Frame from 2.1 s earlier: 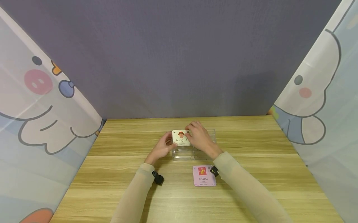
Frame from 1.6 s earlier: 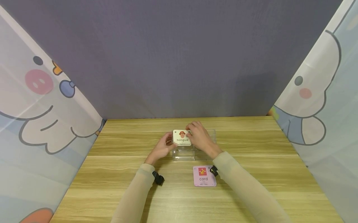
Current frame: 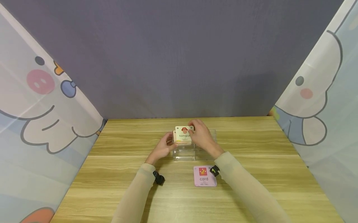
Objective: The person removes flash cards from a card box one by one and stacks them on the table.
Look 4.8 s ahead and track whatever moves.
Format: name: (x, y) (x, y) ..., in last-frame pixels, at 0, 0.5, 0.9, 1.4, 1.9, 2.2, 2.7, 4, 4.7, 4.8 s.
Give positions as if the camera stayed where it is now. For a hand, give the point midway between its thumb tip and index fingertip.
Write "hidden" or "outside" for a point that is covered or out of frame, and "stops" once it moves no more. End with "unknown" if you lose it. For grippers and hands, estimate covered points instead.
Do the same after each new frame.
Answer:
pale "tongue" flash card: (184, 134) (186, 133) (187, 134) (190, 135) (192, 136) (194, 136) (196, 137) (203, 143) (203, 149) (203, 150)
right hand: (188, 130) (189, 129) (190, 129) (194, 129) (197, 130) (199, 129) (202, 130) (210, 138) (209, 144) (209, 145)

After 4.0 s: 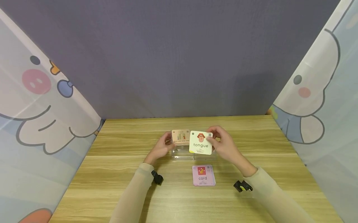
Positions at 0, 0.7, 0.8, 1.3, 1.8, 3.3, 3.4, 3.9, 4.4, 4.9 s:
pale "tongue" flash card: (201, 142) (201, 148) (201, 150) (201, 152) (203, 155) (202, 165) (202, 166) (203, 169) (203, 172) (203, 173)
right hand: (208, 137) (208, 144) (208, 144) (208, 147) (209, 150) (207, 161) (208, 161) (207, 164) (207, 166) (206, 168)

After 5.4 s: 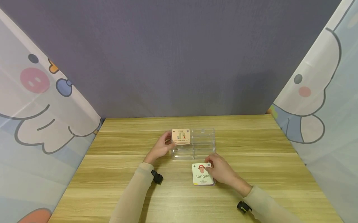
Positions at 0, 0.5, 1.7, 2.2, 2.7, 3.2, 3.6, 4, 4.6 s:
right hand: (206, 169) (207, 171) (207, 172) (207, 166) (205, 158) (203, 151) (201, 146) (198, 142) (194, 135)

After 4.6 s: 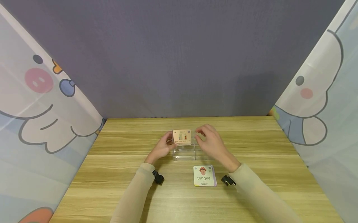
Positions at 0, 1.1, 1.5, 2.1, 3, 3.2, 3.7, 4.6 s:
right hand: (195, 136) (190, 129) (189, 129) (187, 130) (186, 133) (186, 134) (186, 133) (188, 130)

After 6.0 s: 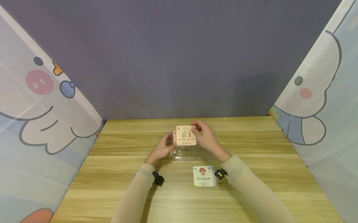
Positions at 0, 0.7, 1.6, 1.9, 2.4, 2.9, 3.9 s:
peach "play hide and seek" flash card: (186, 136) (189, 136) (192, 139) (193, 141) (196, 143) (199, 149) (202, 156)
right hand: (191, 128) (194, 128) (198, 131) (199, 133) (202, 137) (205, 142) (208, 151)

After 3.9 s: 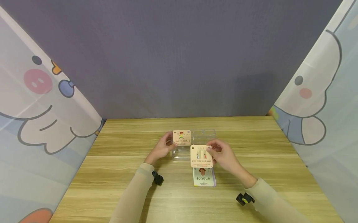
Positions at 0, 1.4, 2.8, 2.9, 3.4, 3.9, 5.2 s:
peach "play hide and seek" flash card: (201, 156) (204, 167) (203, 174) stops
right hand: (208, 151) (209, 161) (208, 168) stops

